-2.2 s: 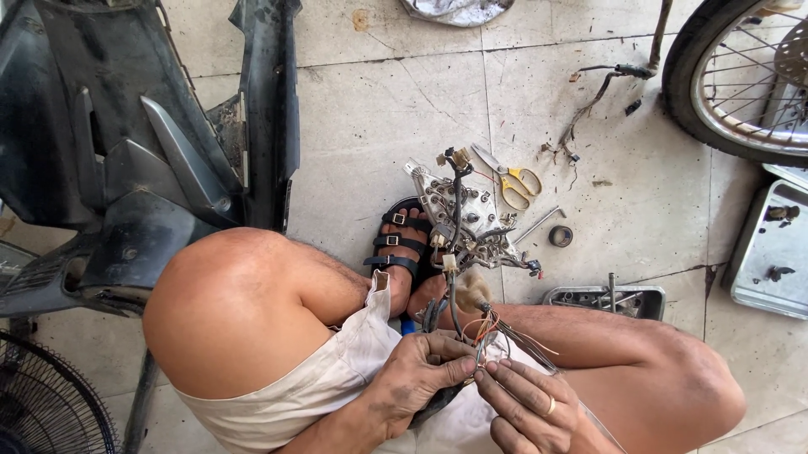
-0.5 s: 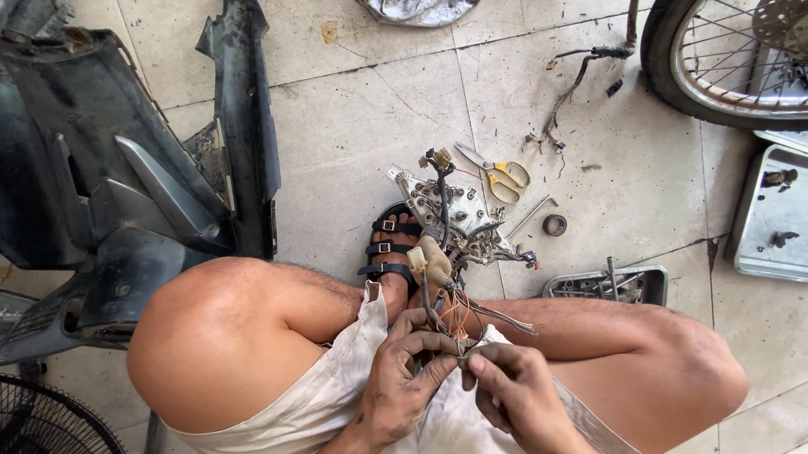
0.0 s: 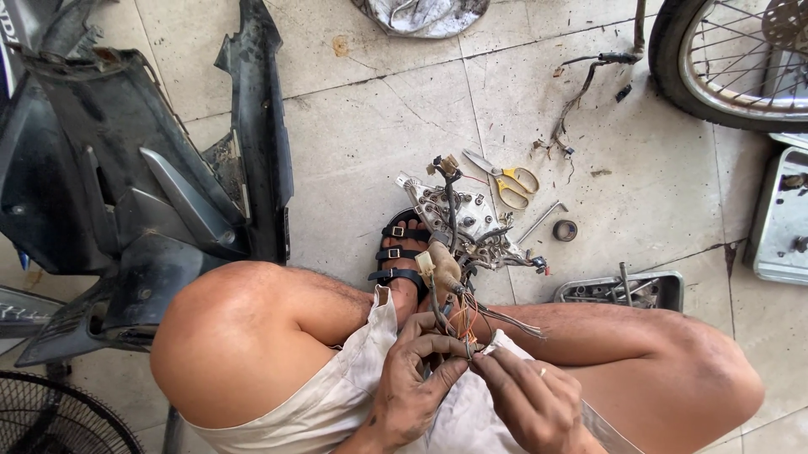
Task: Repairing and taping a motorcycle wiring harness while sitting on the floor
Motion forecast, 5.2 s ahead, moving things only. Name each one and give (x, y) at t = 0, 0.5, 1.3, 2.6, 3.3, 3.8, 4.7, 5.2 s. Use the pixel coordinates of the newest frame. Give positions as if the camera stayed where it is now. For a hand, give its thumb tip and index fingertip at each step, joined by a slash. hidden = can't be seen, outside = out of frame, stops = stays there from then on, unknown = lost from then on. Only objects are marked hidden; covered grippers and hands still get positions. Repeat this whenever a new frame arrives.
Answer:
motorcycle wiring harness: (460, 325) (454, 320) (459, 317) (457, 316) (453, 316) (451, 316) (434, 323) (419, 333)
roll of black electrical tape: (564, 231) (564, 231) (564, 231) (564, 231) (564, 231) (564, 231) (564, 231) (545, 238)
left hand: (468, 367)/(469, 362) (457, 357)/(458, 349) (459, 355)/(461, 350) (454, 356)/(462, 347) (451, 353)/(456, 345) (451, 352)/(455, 342) (427, 355)/(419, 356) (403, 358)/(400, 360)
right hand: (486, 369)/(481, 354) (477, 359)/(484, 346) (481, 360)/(476, 345) (475, 361)/(474, 345) (462, 354)/(475, 338) (462, 353)/(456, 363) (653, 249)/(650, 243) (535, 247)/(546, 242)

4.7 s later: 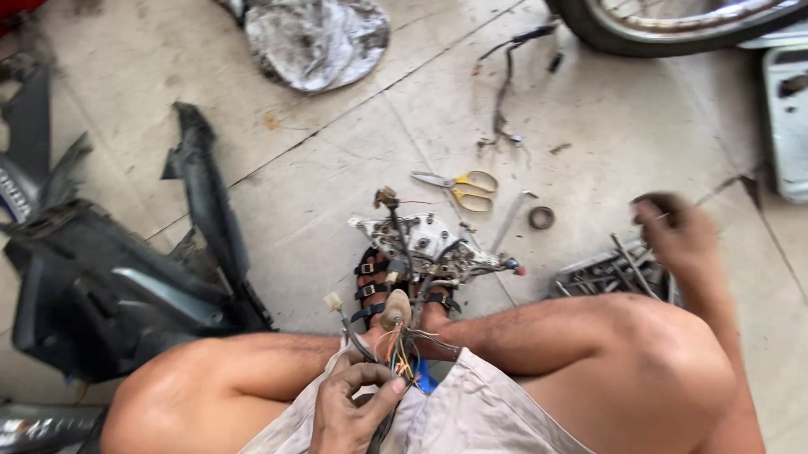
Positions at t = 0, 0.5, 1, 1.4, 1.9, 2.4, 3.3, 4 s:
motorcycle wiring harness: (403, 353) (388, 367) (388, 353) (384, 361) (394, 368) (387, 359) (368, 351) (361, 353)
roll of black electrical tape: (540, 218) (539, 227) hidden hidden hidden hidden (366, 384) (354, 356)
left hand: (398, 387)/(395, 389) (373, 395)/(374, 397) (375, 381)/(378, 377) (369, 390)/(375, 384) (376, 394)/(379, 399) (370, 380)/(374, 377) (369, 370)/(365, 364) (353, 371)/(359, 364)
right hand: (639, 213)/(638, 207) (536, 237)/(548, 228) unknown

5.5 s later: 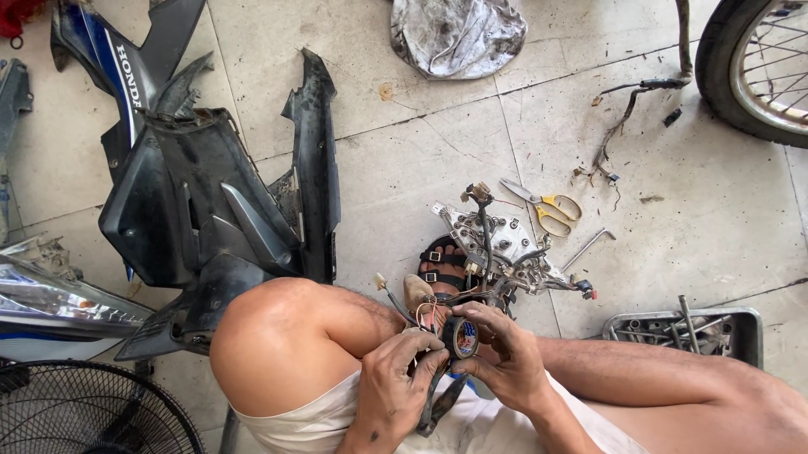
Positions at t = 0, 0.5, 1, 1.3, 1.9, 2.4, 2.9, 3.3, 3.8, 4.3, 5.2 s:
motorcycle wiring harness: (429, 328) (440, 334) (447, 335) (450, 334) (493, 349) (470, 359) (526, 434) outside outside outside (573, 429)
roll of black electrical tape: (461, 337) (462, 338) (460, 333) (462, 334) (473, 322) (468, 316) (457, 321) (468, 320) (468, 325) (462, 312) (463, 312)
left hand: (444, 356)/(438, 351) (440, 355)/(436, 349) (441, 354)/(436, 341) (445, 352)/(437, 344) (457, 349)/(442, 313) (445, 363)/(430, 304) (466, 345)/(457, 296) (468, 347)/(470, 302) (474, 349)/(471, 289) (457, 343)/(453, 265) (466, 332)/(453, 266)
right hand: (455, 372)/(465, 313) (454, 372)/(465, 316) (450, 365)/(464, 310) (451, 366)/(468, 317) (464, 344)/(463, 310) (479, 330)/(479, 319) (465, 317)/(461, 308) (466, 311)/(467, 302) (455, 342)/(445, 304) (476, 302)/(464, 290) (464, 305)/(461, 295)

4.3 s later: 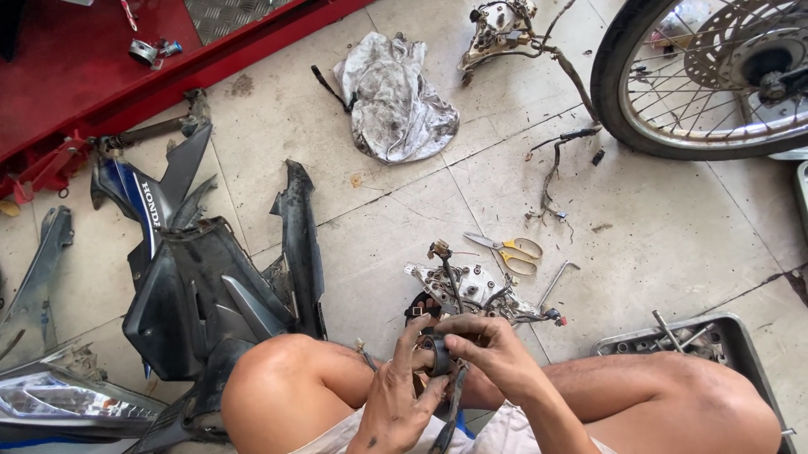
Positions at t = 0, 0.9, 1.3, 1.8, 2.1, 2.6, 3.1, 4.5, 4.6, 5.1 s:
motorcycle wiring harness: (432, 378) (431, 379) (415, 362) stops
roll of black electrical tape: (437, 354) (439, 355) (447, 348) (450, 362) (460, 359) (465, 363) (470, 370) (465, 372) (467, 369) (467, 364)
left hand: (437, 384)/(422, 313) (445, 374)/(426, 315) (452, 363)/(453, 331) (457, 383)/(465, 336) (456, 382)/(450, 331) (462, 387)/(468, 341) (458, 399)/(472, 339) (455, 398)/(456, 331) (456, 398)/(455, 330) (460, 392)/(461, 330)
right hand: (447, 343)/(438, 335) (439, 348)/(434, 340) (447, 335)/(441, 326) (443, 379)/(438, 348) (459, 337)/(454, 329) (473, 348)/(467, 321) (466, 349)/(457, 333) (463, 357)/(460, 351) (466, 349)/(461, 345) (477, 352)/(473, 342)

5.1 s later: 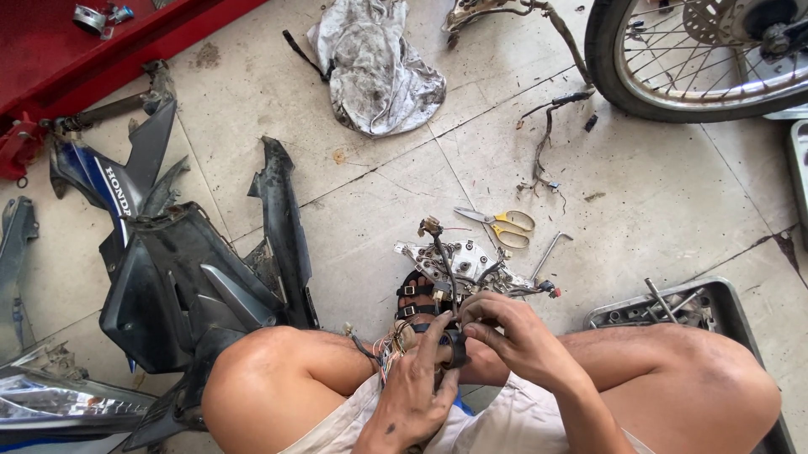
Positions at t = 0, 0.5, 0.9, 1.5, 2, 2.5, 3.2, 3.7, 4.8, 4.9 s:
motorcycle wiring harness: (399, 347) (399, 347) (399, 347) (399, 347) (399, 347) (399, 347) (405, 372) (409, 366) (385, 345) (382, 346)
roll of black electrical tape: (454, 348) (455, 352) (451, 344) (441, 311) (518, 298) (377, 264) (387, 256) stops
short strip of black tape: hidden hidden hidden (470, 286) (496, 233) (447, 256) (391, 328) (398, 331) hidden hidden
left hand: (450, 374)/(449, 311) (458, 372)/(466, 337) (449, 365)/(441, 321) (455, 302)/(437, 293) (510, 298)/(508, 299) (386, 280)/(383, 270) (379, 376)/(373, 372) (389, 371)/(394, 371) (410, 338)/(411, 335) (414, 339)/(414, 337)
right hand: (466, 333)/(461, 323) (453, 365)/(451, 328) (453, 338)/(448, 331) (453, 305)/(457, 288) (482, 244)/(480, 230) (438, 269)/(440, 246) (395, 342)/(384, 317) (400, 348)/(396, 317) (434, 317)/(426, 284) (436, 318)/(428, 278)

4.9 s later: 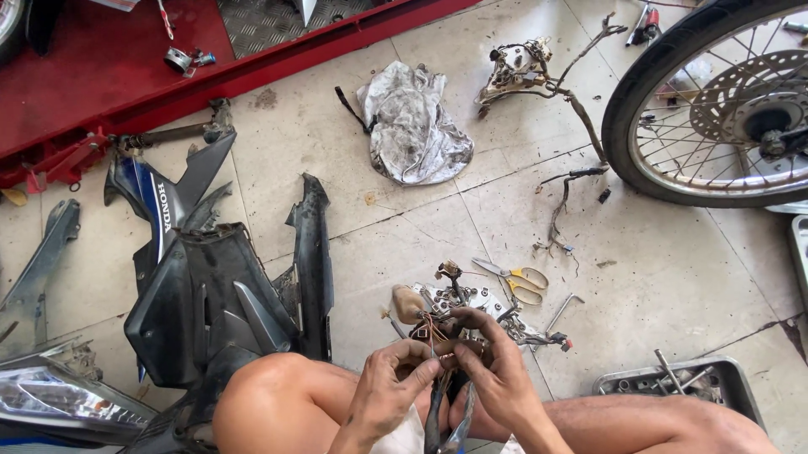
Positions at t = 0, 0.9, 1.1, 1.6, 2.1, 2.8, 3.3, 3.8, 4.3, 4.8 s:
motorcycle wiring harness: (436, 346) (450, 358) (454, 349) (455, 355) (463, 355) (450, 344) (448, 345) (450, 341) stops
short strip of black tape: hidden hidden hidden hidden (501, 346) (482, 370) (483, 367) (476, 358) (467, 358) (462, 369)
left hand: (435, 367)/(434, 366) (448, 377)/(448, 373) (448, 376)/(446, 382) (449, 381)/(451, 383) (445, 367)/(457, 356) (449, 381)/(454, 350) (456, 384)/(456, 352) (455, 378)/(455, 355) (459, 384)/(452, 353) (463, 386)/(464, 352)
right hand: (459, 349)/(454, 311) (458, 375)/(458, 316) (461, 368)/(461, 317) (458, 373)/(456, 319) (497, 368)/(498, 343) (476, 386)/(471, 367) (476, 383)/(470, 365) (469, 375)/(472, 359) (468, 371)/(489, 344) (466, 382)/(461, 376)

